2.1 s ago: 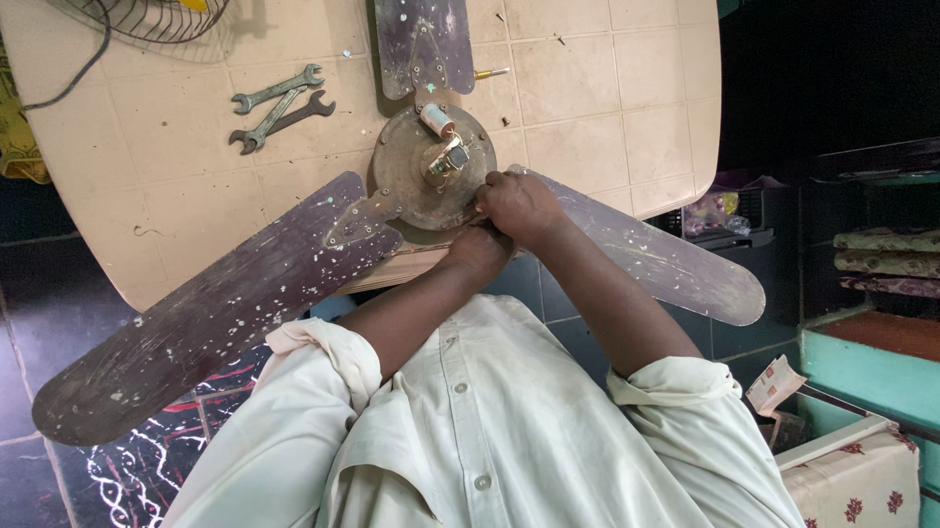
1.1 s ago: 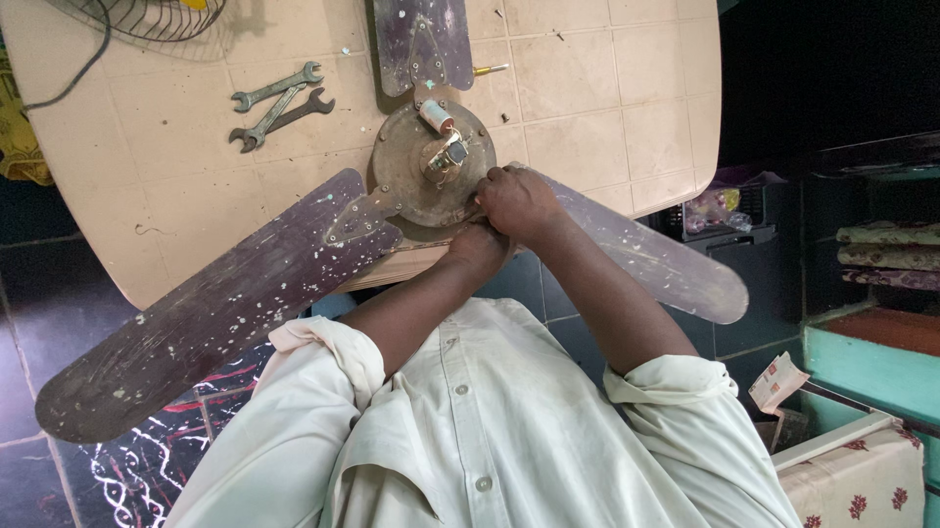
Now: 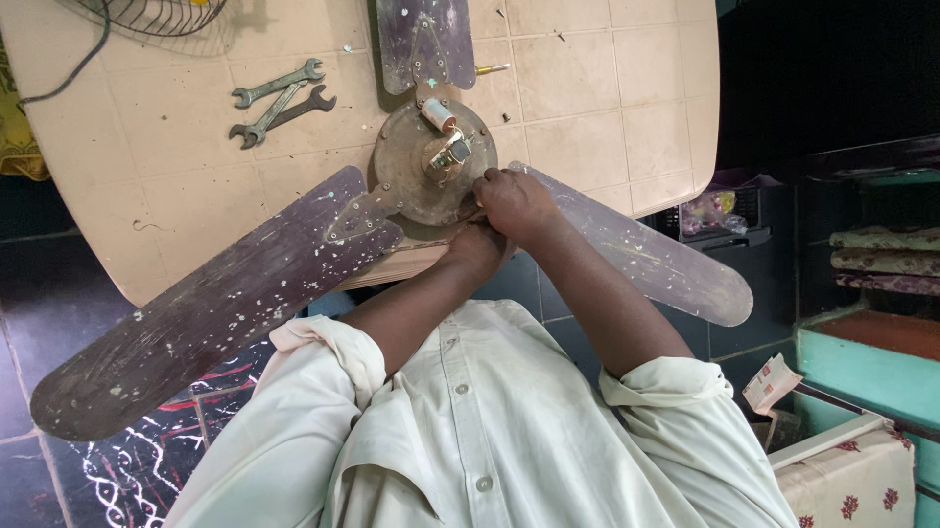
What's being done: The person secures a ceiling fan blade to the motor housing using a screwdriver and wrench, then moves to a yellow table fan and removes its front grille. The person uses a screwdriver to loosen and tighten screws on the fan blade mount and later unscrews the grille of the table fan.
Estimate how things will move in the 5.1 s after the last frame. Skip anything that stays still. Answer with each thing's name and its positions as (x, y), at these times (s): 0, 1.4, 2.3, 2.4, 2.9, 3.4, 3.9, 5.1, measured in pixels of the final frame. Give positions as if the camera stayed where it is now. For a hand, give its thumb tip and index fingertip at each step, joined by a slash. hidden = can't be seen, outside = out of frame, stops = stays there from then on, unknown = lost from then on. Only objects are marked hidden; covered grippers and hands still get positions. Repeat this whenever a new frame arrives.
worn purple-grey ceiling fan blade: (639, 255) (636, 253) (626, 242) stops
left hand: (501, 239)/(508, 225) (504, 240)/(507, 232) (502, 236)/(504, 225) (506, 234)/(509, 222) (502, 231)/(501, 219) (510, 233)/(514, 217) (507, 234)/(509, 223) (497, 230)/(505, 201)
right hand: (492, 200)/(486, 194) (491, 200)/(485, 193) (485, 205)/(487, 194) (482, 205)/(481, 199) (478, 205)/(486, 196) (482, 196)/(482, 194) (482, 200)/(481, 195) (508, 156)/(500, 136)

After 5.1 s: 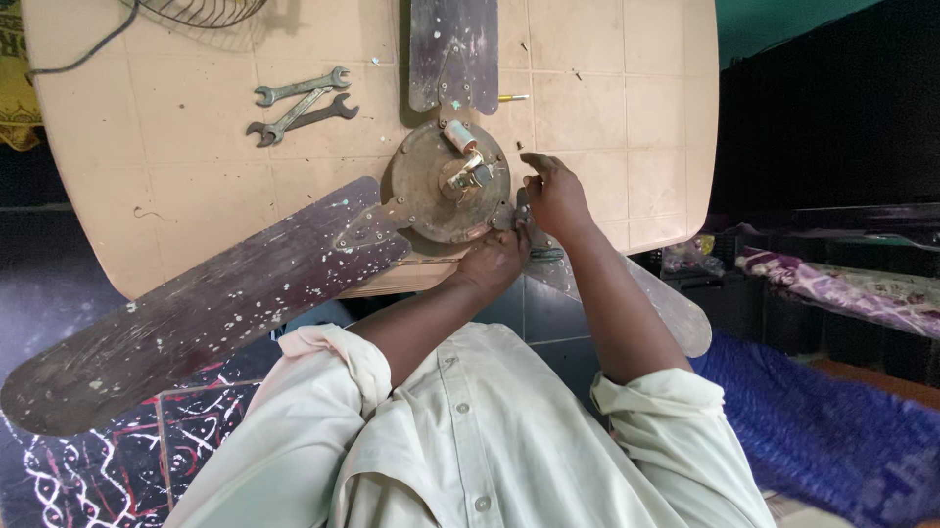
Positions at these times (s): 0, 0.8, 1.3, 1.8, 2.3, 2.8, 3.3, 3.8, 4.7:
small dark screw: (519, 145) (514, 187) (502, 202) hidden hidden hidden hidden hidden hidden
left hand: (507, 250)/(519, 223) (508, 248)/(518, 222) (508, 253)/(511, 239) (509, 254)/(514, 242) (510, 253)/(511, 243) (511, 253)/(515, 240) (511, 256)/(516, 248) (513, 249)/(520, 230) (511, 248)/(521, 227)
right hand: (531, 180)/(526, 160) (519, 187)/(522, 183) (509, 201)/(508, 197) (512, 204)/(506, 198) (513, 205)/(508, 199) (512, 203)/(512, 199) (502, 210)/(509, 199) (511, 200)/(511, 195) (521, 196)/(520, 193)

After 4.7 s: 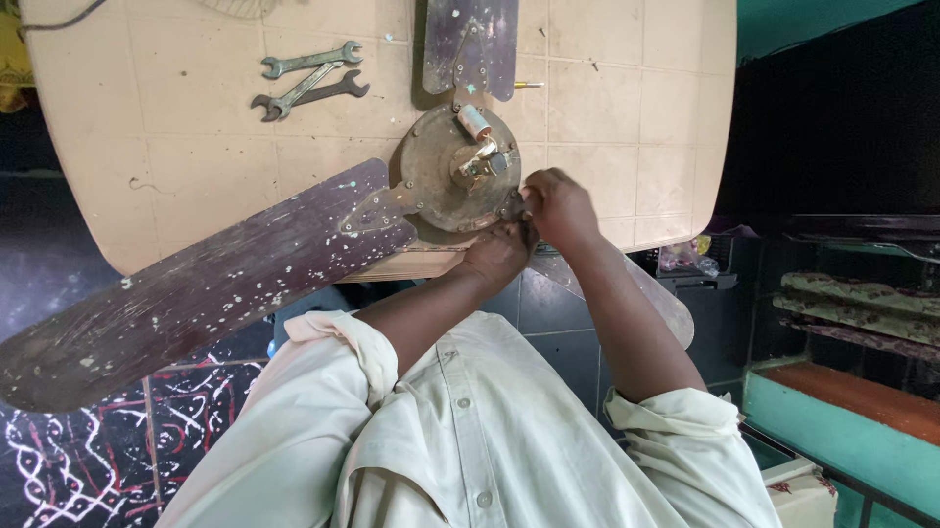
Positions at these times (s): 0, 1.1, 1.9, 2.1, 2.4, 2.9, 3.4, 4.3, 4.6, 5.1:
left hand: (515, 244)/(526, 223) (513, 248)/(517, 242) (509, 249)/(514, 234) (512, 252)/(523, 236) (505, 246)/(511, 232) (512, 241)/(525, 216) (493, 245)/(496, 225) (507, 217)/(513, 200) (505, 222)/(521, 202) (505, 220)/(511, 198)
right hand: (530, 191)/(528, 188) (520, 214)/(520, 193) (501, 214)/(509, 208) (512, 217)/(506, 210) (504, 217)/(503, 212) (536, 192)/(551, 179) (539, 186)/(542, 180) (539, 190)/(544, 185) stops

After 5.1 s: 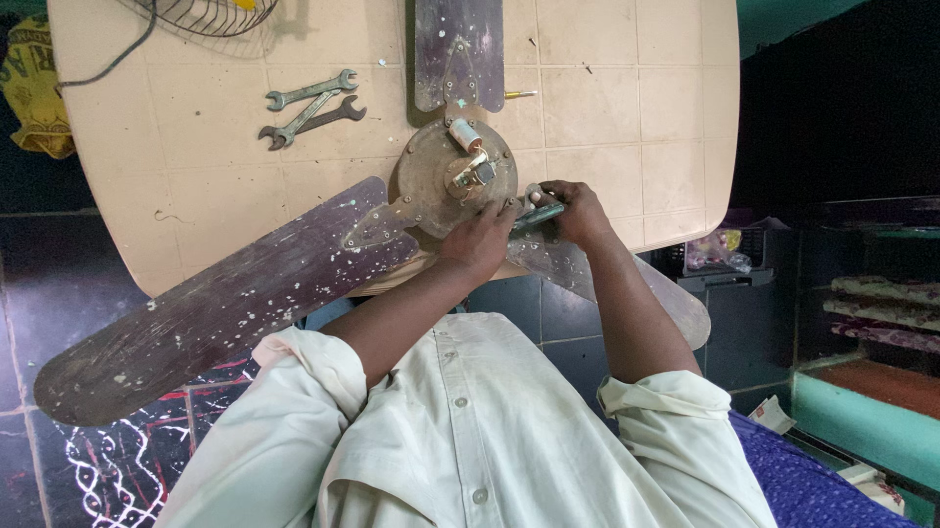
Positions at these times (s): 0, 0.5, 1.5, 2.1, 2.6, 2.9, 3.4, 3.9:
worn purple-grey ceiling fan blade: (632, 273) (633, 271) (631, 270) (629, 267) (627, 268) (620, 289) stops
left hand: (500, 230)/(506, 208) (502, 232)/(507, 209) (497, 233)/(503, 213) (497, 230)/(500, 214) (497, 233)/(498, 219) (514, 243)/(518, 219) (522, 213)/(532, 173) (476, 205)/(498, 163)
right hand: (541, 199)/(542, 194) (536, 193)/(538, 192) (533, 195)/(538, 190) (534, 197)/(537, 190) (530, 197)/(536, 192) (555, 187)/(558, 170) (612, 227)/(630, 206) (589, 251)/(610, 237)

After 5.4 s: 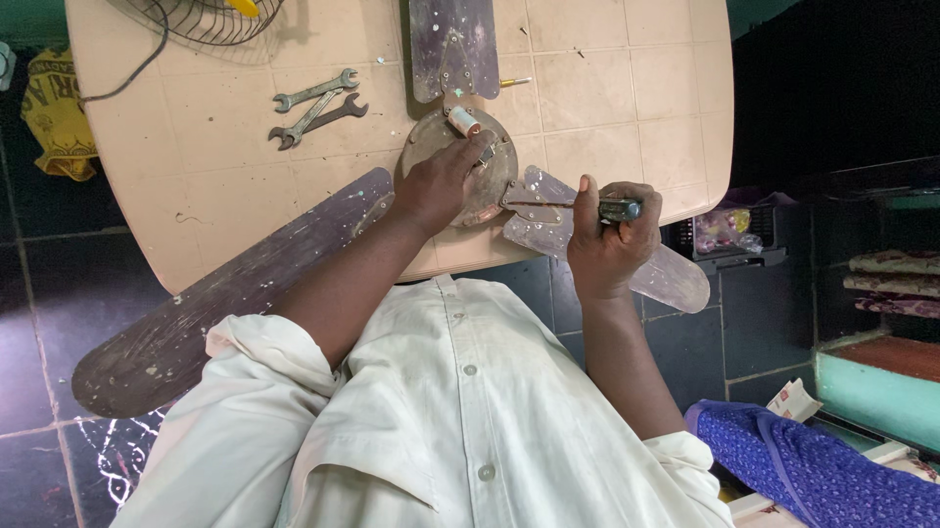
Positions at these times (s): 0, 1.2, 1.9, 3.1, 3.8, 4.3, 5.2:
screwdriver with dark green handle: (590, 208) (584, 194) (580, 198) (568, 197) (564, 198) (580, 188) (575, 192)
right hand: (586, 180)/(610, 196) (566, 165)/(590, 188) (585, 167)/(596, 175) (560, 200)/(573, 183) (565, 203)/(572, 183) (572, 183)/(605, 170) (584, 189)/(589, 172)

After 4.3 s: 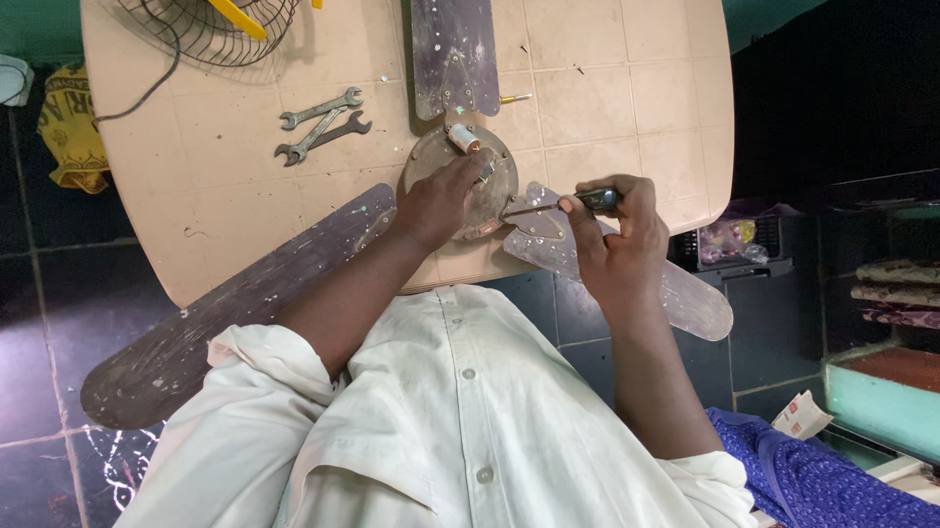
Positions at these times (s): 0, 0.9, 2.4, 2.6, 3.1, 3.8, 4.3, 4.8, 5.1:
right hand: (566, 197)/(598, 185) (578, 203)/(583, 187) (598, 200)/(615, 193) (601, 200)/(618, 190) (601, 193)/(625, 192) (584, 191)/(613, 207) (557, 216)/(558, 203) (566, 215)/(570, 198) (565, 176)/(592, 187)

